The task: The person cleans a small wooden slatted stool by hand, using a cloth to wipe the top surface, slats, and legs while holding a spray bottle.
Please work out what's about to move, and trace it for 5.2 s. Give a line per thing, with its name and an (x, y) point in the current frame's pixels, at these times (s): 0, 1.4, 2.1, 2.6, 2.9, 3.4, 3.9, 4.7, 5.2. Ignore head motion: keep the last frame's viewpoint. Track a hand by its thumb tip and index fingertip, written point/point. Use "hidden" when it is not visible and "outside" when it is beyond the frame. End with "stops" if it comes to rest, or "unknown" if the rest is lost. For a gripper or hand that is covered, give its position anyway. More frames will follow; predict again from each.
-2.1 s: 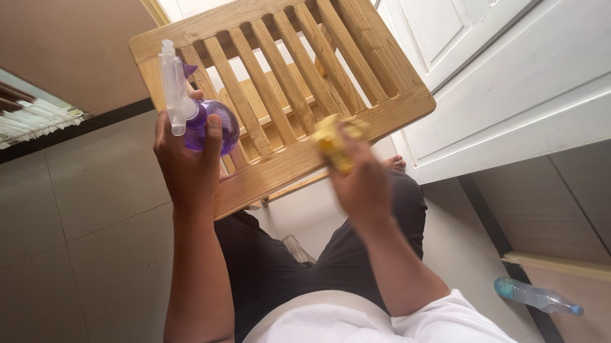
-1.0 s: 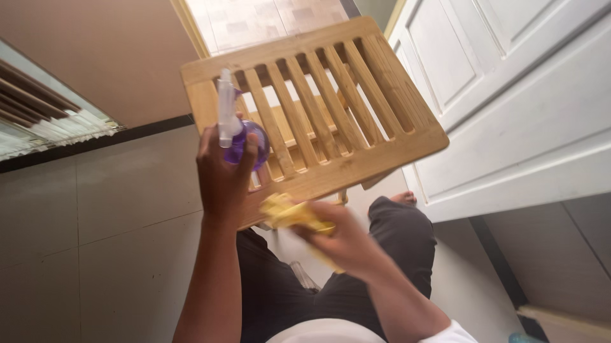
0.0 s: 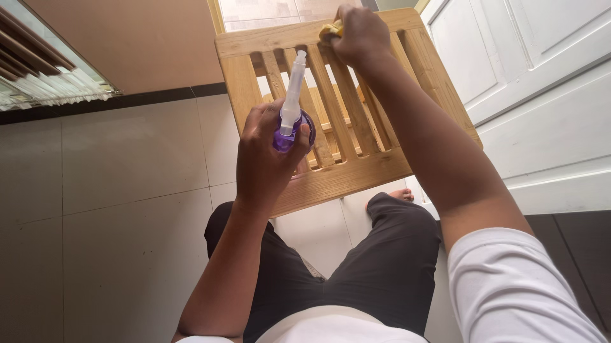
yellow cloth: (331, 31) (391, 88) (392, 44) (467, 158) (483, 143) (430, 65) (369, 29) (394, 134) (352, 28)
right hand: (330, 34)/(342, 22) (386, 94)/(396, 84) (384, 55)/(393, 45) (457, 165)/(466, 154) (469, 145)/(484, 141) (422, 70)/(435, 51) (362, 46)/(376, 30) (390, 143)/(402, 127) (346, 32)/(358, 21)

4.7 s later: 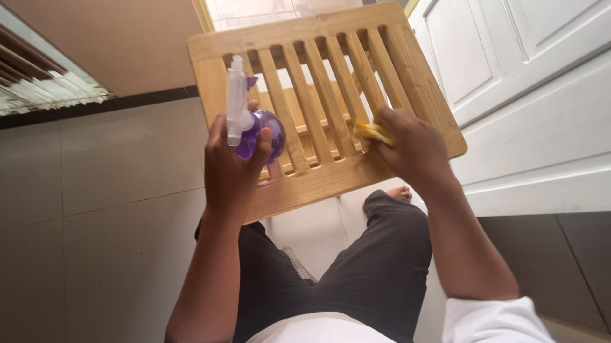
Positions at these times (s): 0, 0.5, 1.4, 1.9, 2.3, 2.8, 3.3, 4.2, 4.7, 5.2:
purple spray bottle: (254, 130) (258, 128) (255, 128) (257, 130) (253, 133) (235, 124) (229, 122) (235, 125) (216, 120) (222, 46)
yellow cloth: (372, 131) (332, 21) (368, 174) (301, 90) (276, 10) (304, 146) (290, 171) (243, 34) (323, 177) (289, 207)
left hand: (272, 127)/(256, 103) (273, 130)/(257, 105) (271, 128)/(256, 103) (273, 129)/(258, 106) (266, 131)/(252, 109) (249, 121)/(213, 98) (242, 125)/(214, 103) (248, 127)/(220, 106) (233, 117)/(210, 97) (223, 34)/(219, 37)
right hand: (368, 140)/(380, 124) (325, 26)/(338, 14) (358, 193)/(366, 176) (295, 99)/(313, 86) (274, 12)/(289, 4) (293, 164)/(306, 163) (286, 182)/(295, 168) (248, 43)/(257, 34) (314, 201)/(314, 165) (288, 230)/(287, 192)

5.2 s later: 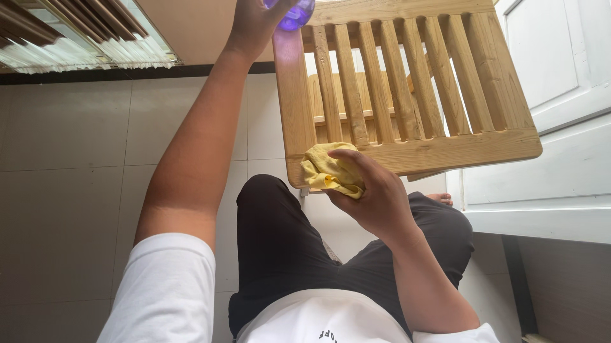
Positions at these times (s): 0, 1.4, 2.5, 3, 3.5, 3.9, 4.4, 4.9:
purple spray bottle: (291, 10) outside (298, 4) (301, 8) (295, 7) (287, 4) (288, 117) (286, 125)
yellow cloth: (331, 170) (278, 41) (390, 150) (484, 149) (437, 149) (364, 169) (387, 157) (350, 80)
left hand: outside/(289, 1) outside outside outside outside outside (293, 126)/(280, 97) (294, 136)/(276, 103)
right hand: (326, 192)/(332, 154) (278, 48)/(290, 34) (378, 161)/(399, 145) (475, 153)/(495, 144) (426, 157)/(445, 143) (356, 181)/(368, 157) (377, 167)/(390, 147) (343, 92)/(355, 75)

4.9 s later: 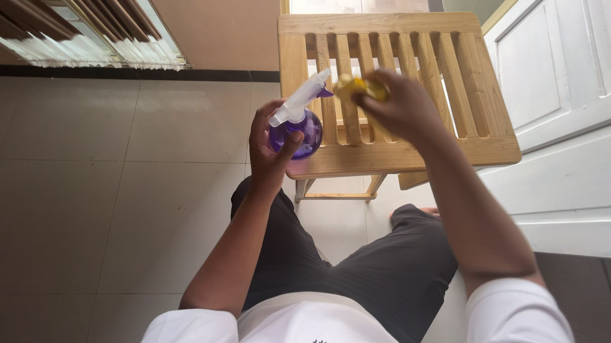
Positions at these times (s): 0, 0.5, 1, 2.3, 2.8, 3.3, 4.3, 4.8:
yellow cloth: (357, 89) (320, 44) (372, 161) (417, 46) (378, 76) (451, 173) (411, 20) (453, 161)
right hand: (350, 99)/(362, 84) (321, 57)/(326, 50) (371, 175)/(362, 155) (410, 54)/(426, 41) (376, 88)/(377, 76) (438, 185)/(445, 161) (406, 31)/(416, 26) (448, 172)/(454, 159)

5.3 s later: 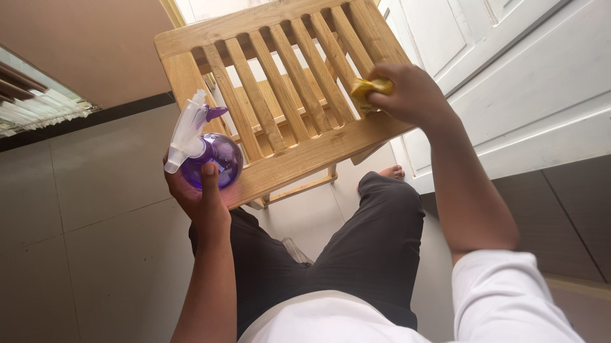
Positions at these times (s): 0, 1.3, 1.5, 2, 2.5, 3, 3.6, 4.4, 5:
yellow cloth: (368, 91) (425, 127) (430, 93) (381, 31) (366, 10) (407, 77) (410, 115) (320, 24) (398, 159)
right hand: (370, 99)/(371, 83) (418, 139)/(422, 121) (422, 103)/(431, 87) (379, 31)/(387, 12) (358, 18)/(369, 4) (399, 82)/(410, 70) (407, 126)/(412, 107) (320, 38)/(326, 21) (389, 164)/(394, 146)

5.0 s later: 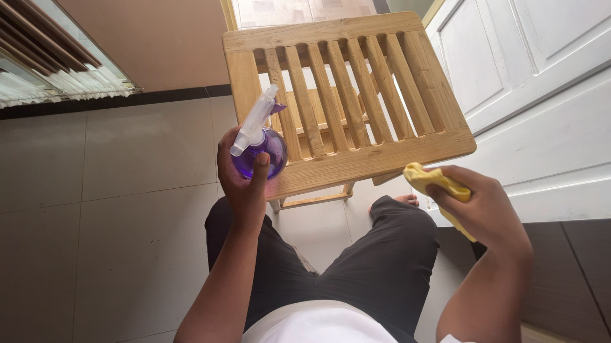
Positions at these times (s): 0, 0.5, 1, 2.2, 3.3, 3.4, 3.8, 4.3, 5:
purple spray bottle: (257, 147) (260, 147) (260, 147) (272, 142) (276, 79) stops
yellow cloth: (433, 183) (380, 100) (357, 54) (371, 178) (399, 166) (487, 146) (407, 150) (462, 145) (324, 185)
left hand: (266, 155)/(244, 129) (270, 156)/(248, 130) (270, 155)/(248, 130) (286, 153)/(261, 119) (283, 83)/(278, 59) stops
right hand: (425, 186)/(430, 170) (375, 106)/(381, 94) (352, 67)/(363, 60) (368, 191)/(372, 171) (393, 179)/(401, 155) (470, 145)/(479, 136) (392, 160)/(407, 147) (453, 152)/(459, 142) (321, 204)/(326, 176)

